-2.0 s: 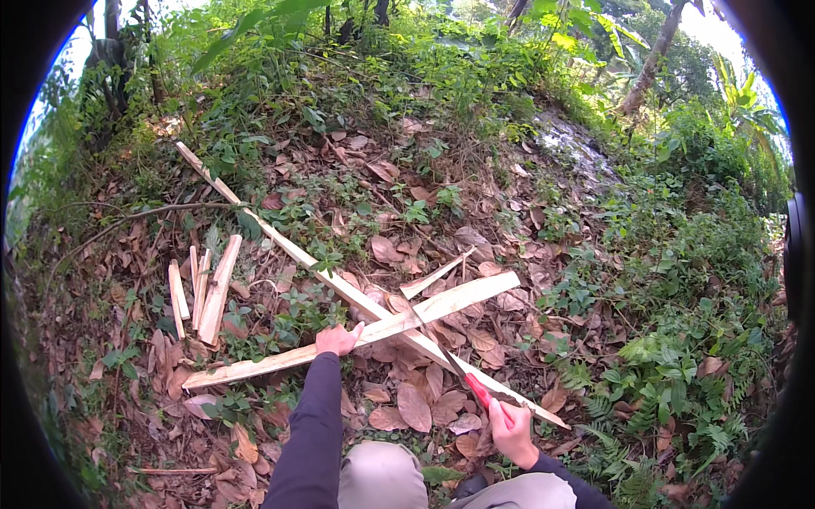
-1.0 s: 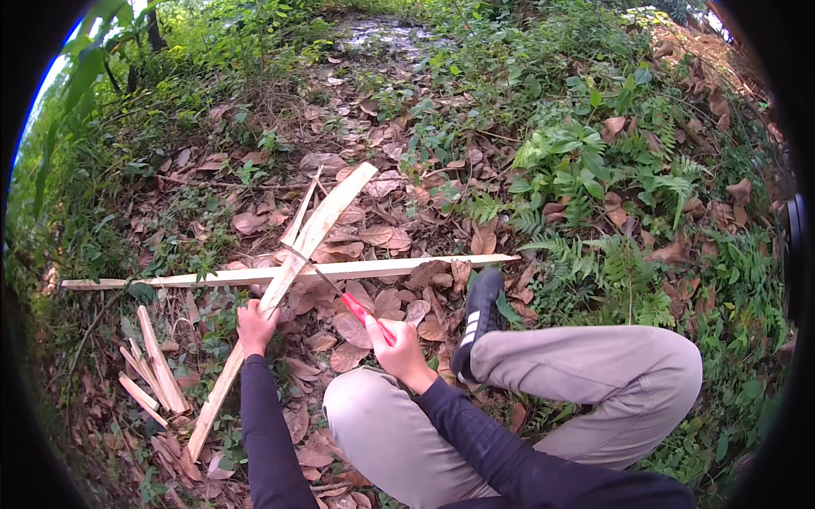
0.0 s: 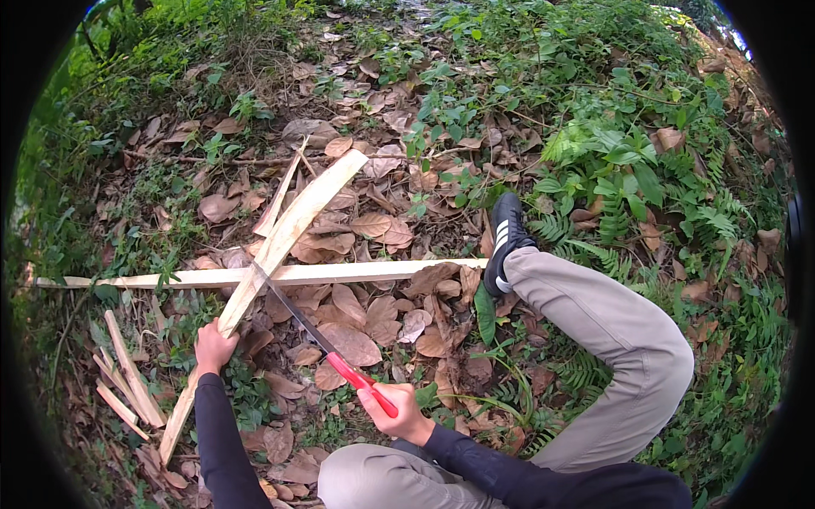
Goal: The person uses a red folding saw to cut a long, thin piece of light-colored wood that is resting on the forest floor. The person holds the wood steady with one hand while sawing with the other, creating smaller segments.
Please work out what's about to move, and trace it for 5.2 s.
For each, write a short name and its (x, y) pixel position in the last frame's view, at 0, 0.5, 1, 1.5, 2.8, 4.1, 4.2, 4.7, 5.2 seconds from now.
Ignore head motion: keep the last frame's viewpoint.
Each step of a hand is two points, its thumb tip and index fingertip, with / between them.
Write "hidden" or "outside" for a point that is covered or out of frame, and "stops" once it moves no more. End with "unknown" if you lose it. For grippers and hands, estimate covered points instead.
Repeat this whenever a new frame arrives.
red-handled saw: (327, 352) (323, 328) (321, 338) (330, 337) stops
left hand: (234, 336)/(220, 323) (232, 335)/(223, 324) (231, 334)/(222, 323) (230, 336)/(217, 319) (507, 274)/(500, 273) (514, 296)/(502, 263) (506, 296)/(500, 258) (509, 310)/(491, 287) (509, 322)/(489, 296)
right hand: (358, 391)/(364, 398) (364, 367)/(367, 377) (355, 378)/(361, 386) (363, 375)/(376, 377) (373, 372)/(380, 373) (368, 373)/(376, 374) stops

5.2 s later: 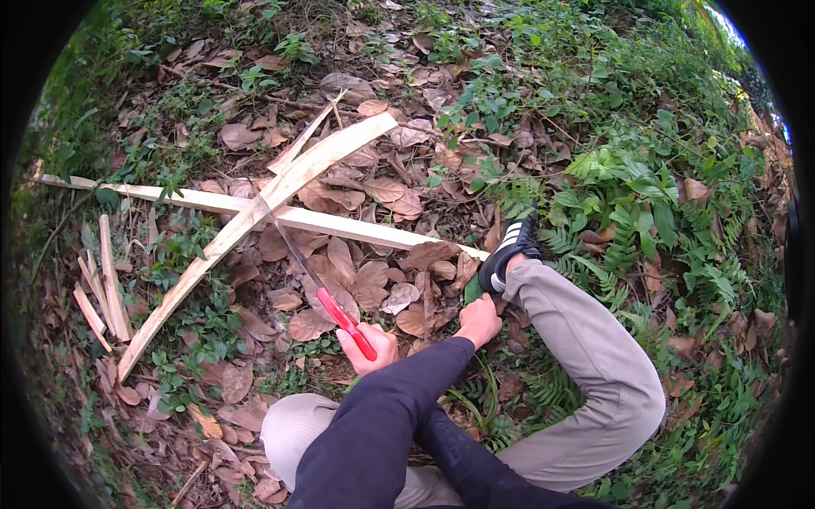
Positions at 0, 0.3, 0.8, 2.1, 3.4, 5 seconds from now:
red-handled saw: (318, 288) (317, 286) (320, 287) (310, 285) (315, 282) (333, 278)
left hand: (494, 322)/(480, 292) (502, 322)/(481, 292) (483, 317)/(477, 299) (461, 302)/(458, 286) (495, 298)/(494, 297) (500, 266)/(482, 265)
right hand: (340, 332)/(353, 339) (342, 329)/(354, 336) (340, 331)/(354, 337) (329, 352)/(337, 335) (339, 334)/(345, 333) (360, 327)/(360, 331)

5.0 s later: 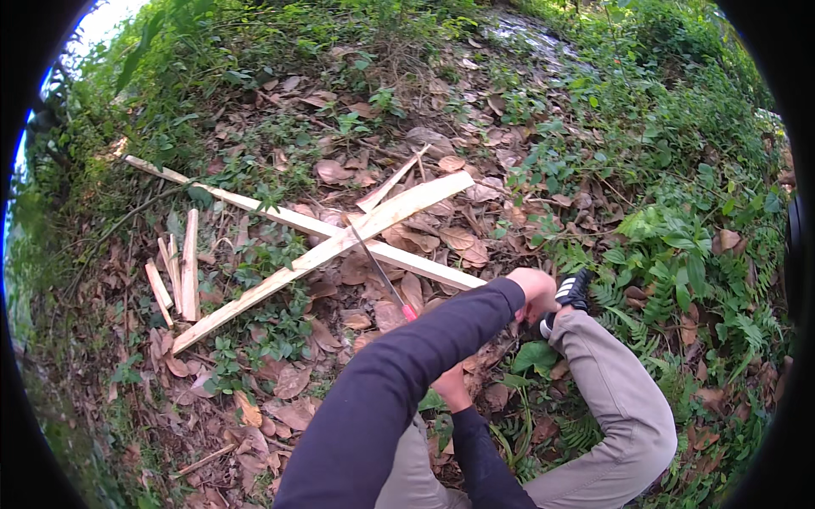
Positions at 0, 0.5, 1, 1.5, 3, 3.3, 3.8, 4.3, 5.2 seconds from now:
red-handled saw: (402, 305) (391, 302) (398, 308) (383, 297) (400, 284) (394, 278) (386, 271) (388, 267) (394, 271)
wide light-colored wood plank: (321, 253) (308, 266) (314, 263) stops
left hand: (547, 312)/(532, 311) (312, 282)/(300, 265) (308, 275)/(305, 267) (311, 271)/(308, 263) (323, 264)/(322, 257) stops
right hand: (419, 349)/(418, 354) (405, 348)/(418, 359) (411, 352)/(417, 365) (392, 354)/(409, 361) (414, 333)/(425, 346) (409, 323)/(421, 336) (402, 313)/(414, 321) (423, 305)/(424, 323) (420, 301)/(419, 322)

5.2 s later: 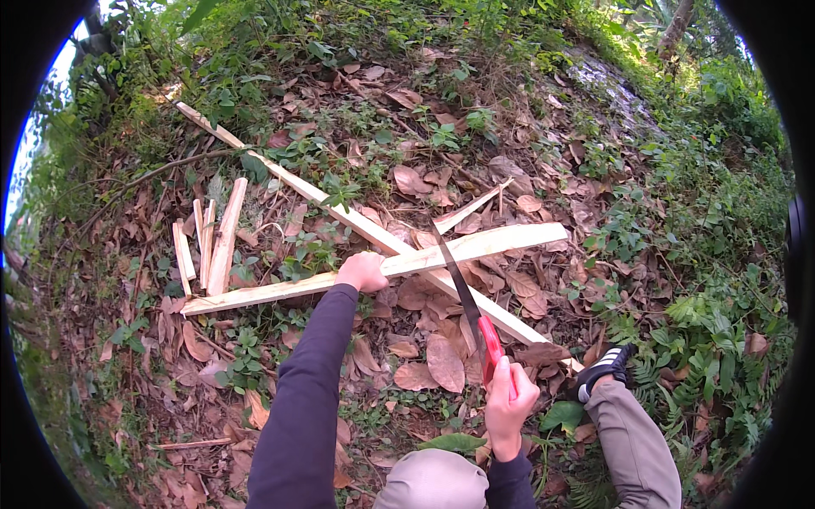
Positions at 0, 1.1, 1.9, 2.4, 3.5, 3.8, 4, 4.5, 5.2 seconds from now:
red-handled saw: (480, 317) (468, 310) (486, 333) (465, 280) (474, 296) (485, 322) (475, 295) (495, 328) (479, 315)
left hand: (382, 278)/(380, 269) (383, 282)/(382, 274) (383, 281)/(379, 275) (384, 280)/(381, 274) (384, 282)/(381, 273) (385, 280)/(382, 272) (379, 282)/(376, 275) (383, 283)/(382, 275) (406, 277)/(384, 265)
right hand: (502, 355)/(492, 375) (485, 349)/(480, 367) (504, 371)/(497, 385) (486, 319)/(480, 338) (495, 327)/(488, 346) (503, 354)/(493, 373) (504, 333)/(496, 352) (519, 357)/(508, 378) (491, 360)/(493, 370)

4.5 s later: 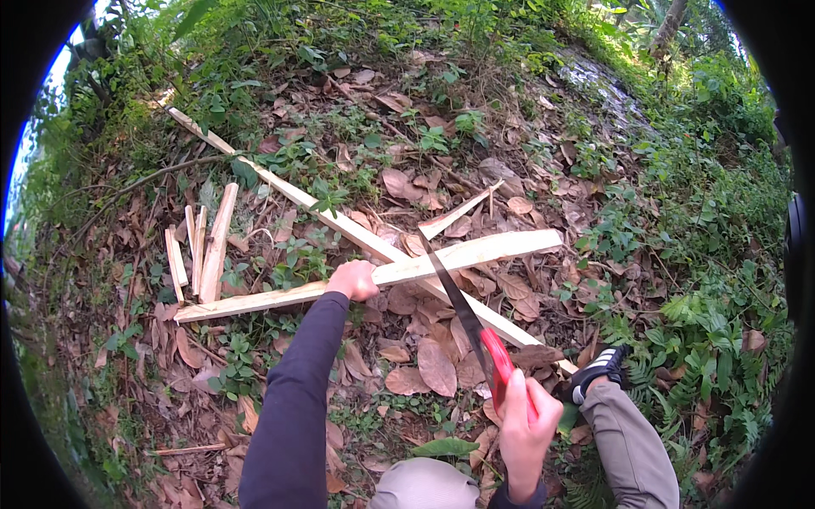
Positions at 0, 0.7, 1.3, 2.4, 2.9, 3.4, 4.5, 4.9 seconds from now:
red-handled saw: (481, 332) (466, 319) (494, 344) (466, 316) (467, 323) (466, 329) (459, 304) (475, 325)
left hand: (371, 289)/(371, 280) (394, 282)/(372, 270) (385, 282)/(375, 269) (388, 280)/(375, 269) (387, 281)/(372, 265) (390, 279)/(380, 261) (394, 251)/(373, 265) (393, 244)/(374, 261)
right hand: (507, 362)/(497, 383) (480, 364)/(483, 374) (510, 391)/(508, 403) (480, 363)/(484, 381) (487, 369)/(486, 386) (484, 377)/(481, 398) (479, 351)/(480, 372) (494, 372)/(495, 393)

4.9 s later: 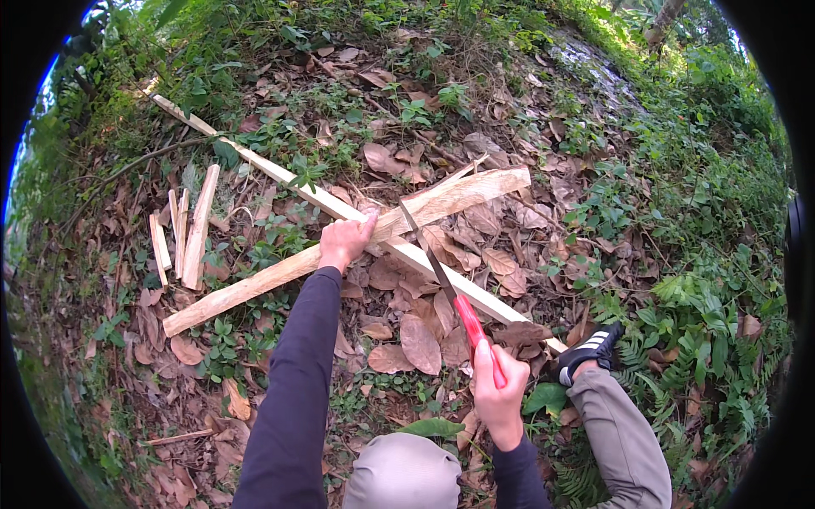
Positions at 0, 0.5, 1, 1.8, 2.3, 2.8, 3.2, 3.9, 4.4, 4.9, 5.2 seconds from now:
red-handled saw: (456, 298) (441, 318) (439, 294) (419, 254) (437, 279) (430, 308) (438, 290) (431, 281) (440, 312) (429, 279) (434, 314)
left hand: (375, 217)/(356, 235) (373, 225)/(353, 236) (358, 227)/(347, 240) (357, 229)/(346, 241) (360, 224)/(352, 236) (359, 228)/(348, 239) (374, 247)/(346, 236) (362, 249)/(352, 234) stops
right hand: (477, 347)/(478, 370) (459, 368)/(460, 390) (459, 344)/(457, 366) (434, 294)/(431, 316) (443, 318)/(438, 335) (433, 355)/(436, 370) (434, 342)/(444, 361) (429, 338)/(437, 354) (445, 364)/(449, 377) (433, 329)/(440, 343) (437, 363)/(443, 374)

